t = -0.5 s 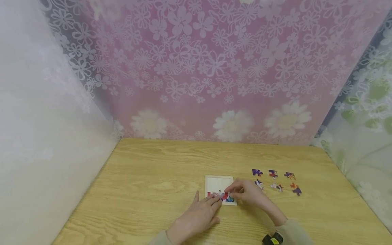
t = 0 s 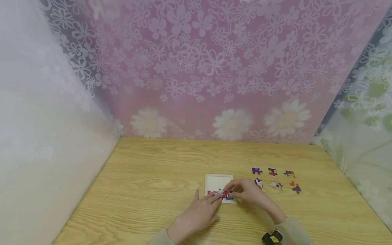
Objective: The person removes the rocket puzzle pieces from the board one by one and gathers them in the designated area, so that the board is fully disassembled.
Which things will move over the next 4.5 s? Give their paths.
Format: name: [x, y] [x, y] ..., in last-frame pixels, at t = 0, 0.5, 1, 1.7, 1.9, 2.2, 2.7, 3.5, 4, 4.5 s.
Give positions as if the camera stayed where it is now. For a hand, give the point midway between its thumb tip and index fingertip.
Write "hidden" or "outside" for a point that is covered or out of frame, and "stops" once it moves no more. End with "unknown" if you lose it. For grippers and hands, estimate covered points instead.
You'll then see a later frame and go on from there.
red and blue puzzle piece: [228, 195] [230, 187] [236, 182] [267, 184] [277, 185] [289, 186] [301, 197] [302, 200] stops
left hand: [225, 208] [225, 208] [225, 208] [225, 207] [225, 207] [225, 207] [225, 208] [225, 206] [224, 203] [216, 202]
right hand: [230, 192] [232, 183] [239, 178] [270, 179] [279, 180] [292, 182] [303, 192] [303, 197] [305, 189] [289, 180]

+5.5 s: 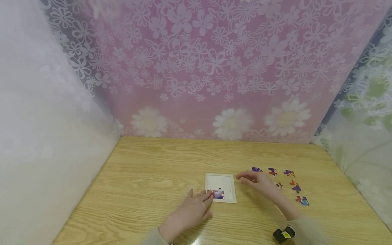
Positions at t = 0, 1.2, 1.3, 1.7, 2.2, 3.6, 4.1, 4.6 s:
white and purple puzzle piece: [219, 194] [219, 194] [219, 194] [219, 194] [218, 193] [227, 182] [243, 182] [263, 183]
right hand: [242, 177] [223, 183] [223, 183] [223, 185] [222, 188] [229, 177] [245, 177] [265, 177]

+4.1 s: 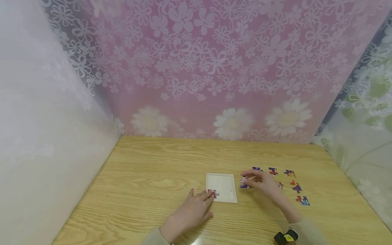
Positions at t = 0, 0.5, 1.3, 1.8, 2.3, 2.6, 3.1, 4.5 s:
white and purple puzzle piece: [244, 182] [264, 183] [280, 195] [282, 198] stops
right hand: [246, 177] [266, 177] [282, 189] [283, 193] [284, 183] [280, 179] [260, 175] [220, 186]

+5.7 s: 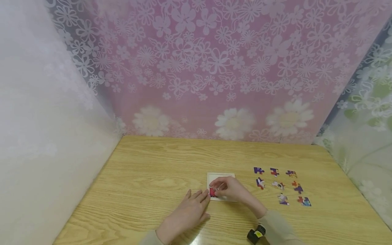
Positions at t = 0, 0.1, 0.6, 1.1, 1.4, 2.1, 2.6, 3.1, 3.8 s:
mostly red puzzle piece: [213, 192] [213, 192] [216, 182] [223, 179] [230, 181] [256, 183] [262, 192] [264, 196] [264, 197]
right hand: [216, 190] [216, 190] [218, 180] [225, 177] [232, 178] [257, 179] [264, 189] [266, 194] [265, 195]

